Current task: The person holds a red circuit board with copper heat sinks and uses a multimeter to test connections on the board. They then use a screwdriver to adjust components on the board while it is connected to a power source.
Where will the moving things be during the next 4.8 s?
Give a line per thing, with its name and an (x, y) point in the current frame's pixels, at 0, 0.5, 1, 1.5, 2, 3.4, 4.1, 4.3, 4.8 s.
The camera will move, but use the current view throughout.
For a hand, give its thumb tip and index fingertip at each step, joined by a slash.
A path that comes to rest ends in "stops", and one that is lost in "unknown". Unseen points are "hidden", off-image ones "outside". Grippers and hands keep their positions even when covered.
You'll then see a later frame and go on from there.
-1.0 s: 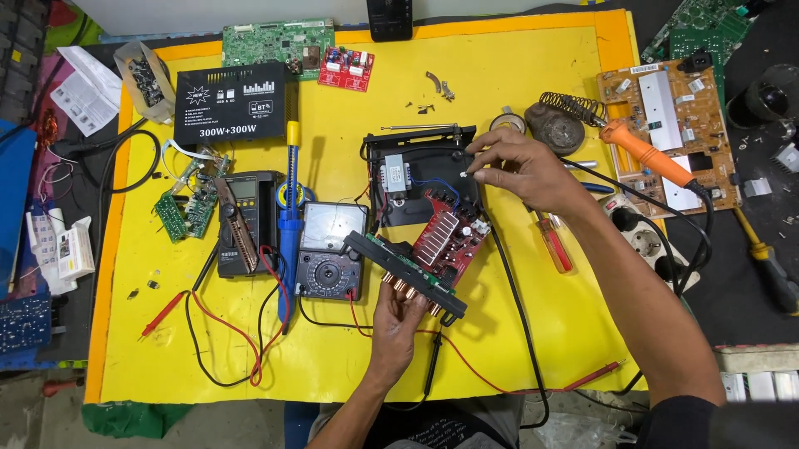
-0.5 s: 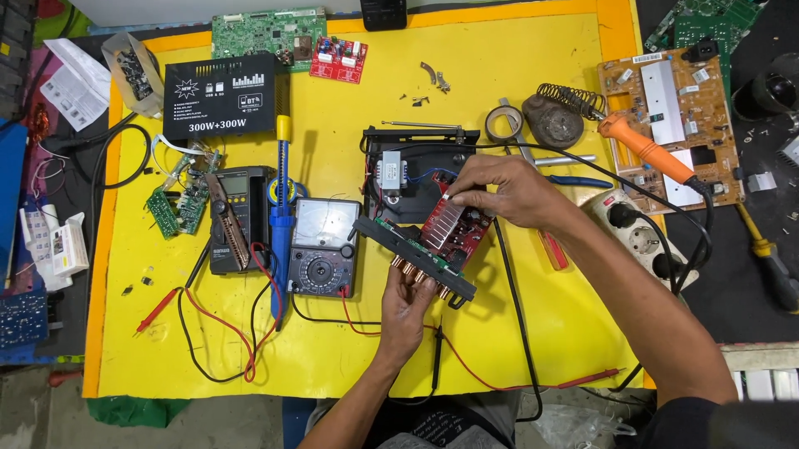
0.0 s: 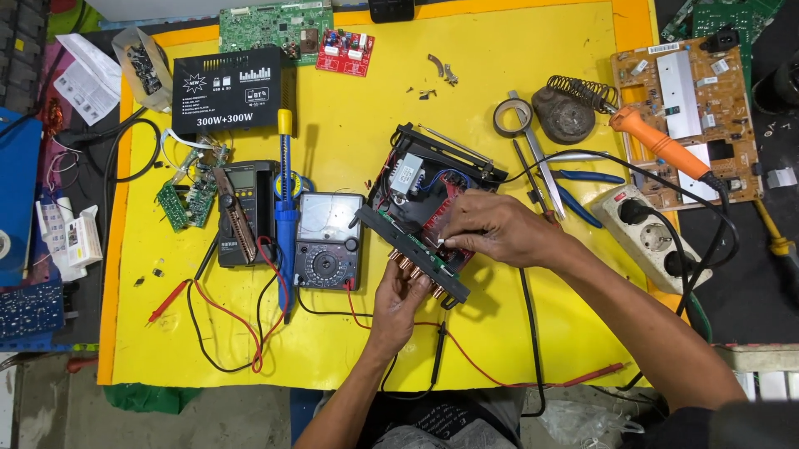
red circuit board with black front panel: (431, 243) (420, 251) (414, 258) (408, 262) (418, 258) (422, 252) stops
thick black power cord: (532, 312) (532, 312) (532, 312) (532, 312) (532, 312) (526, 331) (520, 329) stops
small thin white-tipped stick: (442, 241) (476, 213) (523, 227) (477, 208) hidden hidden hidden (504, 147) hidden
left hand: (428, 277)/(419, 245) (408, 290)/(403, 255) (393, 293)/(390, 256) (382, 296)/(385, 260) (406, 295)/(403, 261) (408, 288)/(401, 256) stops
right hand: (445, 238)/(436, 240) (482, 214)/(472, 210) (494, 209)/(490, 196) (453, 200)/(453, 204) (448, 214)/(443, 205) (523, 246)/(522, 247) (457, 167)/(460, 141) (490, 155)/(480, 147) (490, 225)/(476, 211)

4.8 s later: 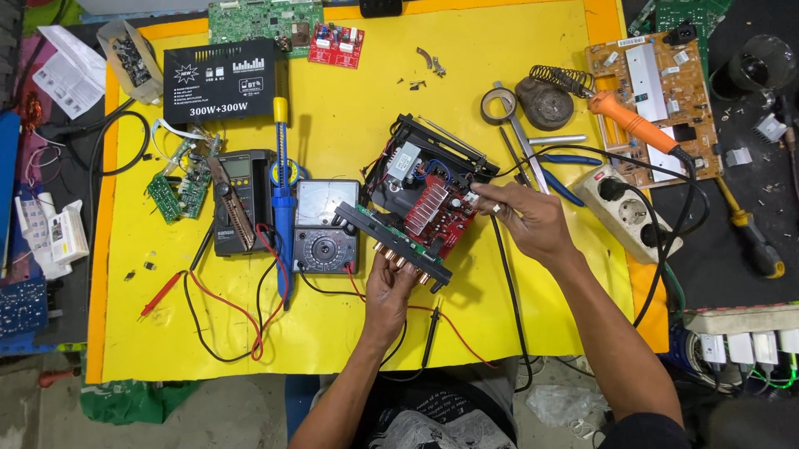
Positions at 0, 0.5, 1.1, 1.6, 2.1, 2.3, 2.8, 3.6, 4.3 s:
red circuit board with black front panel: (422, 227) (421, 223) (422, 219) (420, 219) (421, 218) (418, 219) (430, 242) (426, 248) (416, 252)
thick black power cord: (514, 299) (514, 299) (514, 299) (514, 299) (518, 302) (520, 302) (521, 311) (519, 315) (514, 313)
small thin white-tipped stick: hidden hidden hidden (514, 179) (519, 200) (521, 208) (525, 226) (525, 210) hidden
left hand: (413, 262)/(405, 234) (423, 260)/(412, 239) (425, 253)/(415, 238) (407, 252)/(394, 221) (409, 248)/(401, 225) (404, 248)/(395, 227) (398, 260)/(395, 228) (393, 258)/(398, 233) (382, 260)/(391, 231)
right hand: (486, 200)/(473, 187) (450, 229)/(441, 219) (443, 224)/(436, 223) (521, 183)/(521, 173) (488, 201)/(493, 195) (485, 203)/(485, 199) (512, 220)/(502, 211) (484, 202)/(483, 201) (492, 209)/(490, 202)

